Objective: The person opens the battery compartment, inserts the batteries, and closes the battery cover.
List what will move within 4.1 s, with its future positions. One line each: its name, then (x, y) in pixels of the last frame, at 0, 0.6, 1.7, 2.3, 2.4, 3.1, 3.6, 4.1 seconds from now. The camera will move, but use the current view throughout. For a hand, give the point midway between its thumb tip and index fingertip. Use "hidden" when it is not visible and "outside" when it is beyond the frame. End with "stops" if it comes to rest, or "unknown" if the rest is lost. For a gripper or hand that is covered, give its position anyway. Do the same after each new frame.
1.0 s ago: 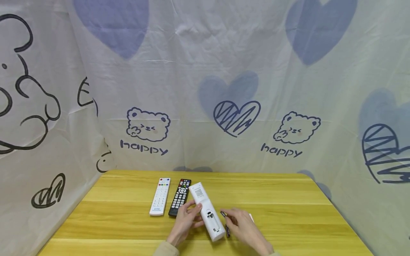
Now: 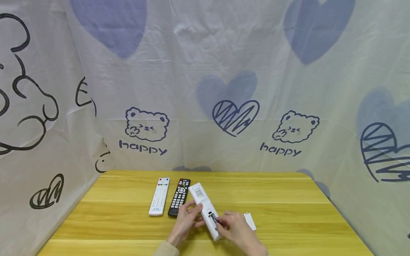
right hand: (214, 218) (213, 219) (216, 220) (215, 219) (215, 217) (223, 217) (223, 222) (224, 223)

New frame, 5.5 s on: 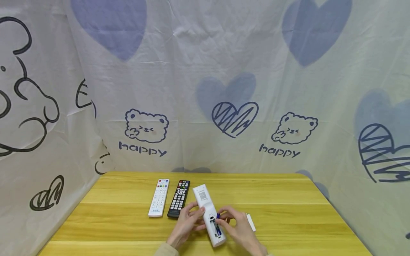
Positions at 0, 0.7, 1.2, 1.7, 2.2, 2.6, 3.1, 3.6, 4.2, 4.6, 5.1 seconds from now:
blue and black battery: (218, 218) (214, 223) (215, 226) (217, 231) stops
right hand: (215, 213) (212, 217) (211, 220) (211, 220) (213, 220) (215, 219) (216, 220) (221, 212) (240, 207) (242, 210) (242, 214)

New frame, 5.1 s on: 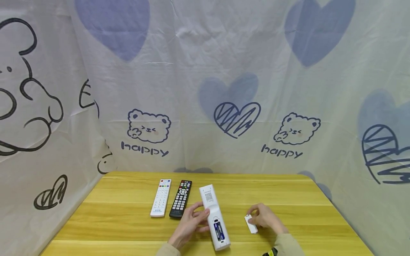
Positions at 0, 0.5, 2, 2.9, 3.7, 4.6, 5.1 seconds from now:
white battery cover: (251, 224) (242, 215) (218, 224) (218, 225) (218, 227) stops
right hand: (244, 214) (238, 204) (216, 210) stops

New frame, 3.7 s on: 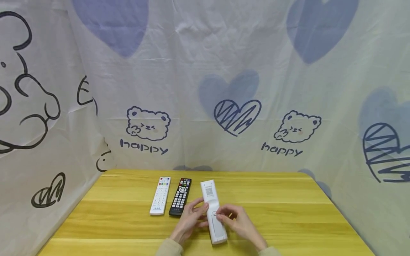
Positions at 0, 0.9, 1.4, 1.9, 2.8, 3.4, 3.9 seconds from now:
large white remote control: (213, 210) (215, 212) (215, 213) (215, 211) (206, 206) (203, 200) hidden
white battery cover: (218, 226) (218, 227) (218, 228) (216, 223) (211, 215) hidden hidden
right hand: (215, 211) (216, 212) (216, 211) (216, 207) (232, 202) (241, 197) unknown

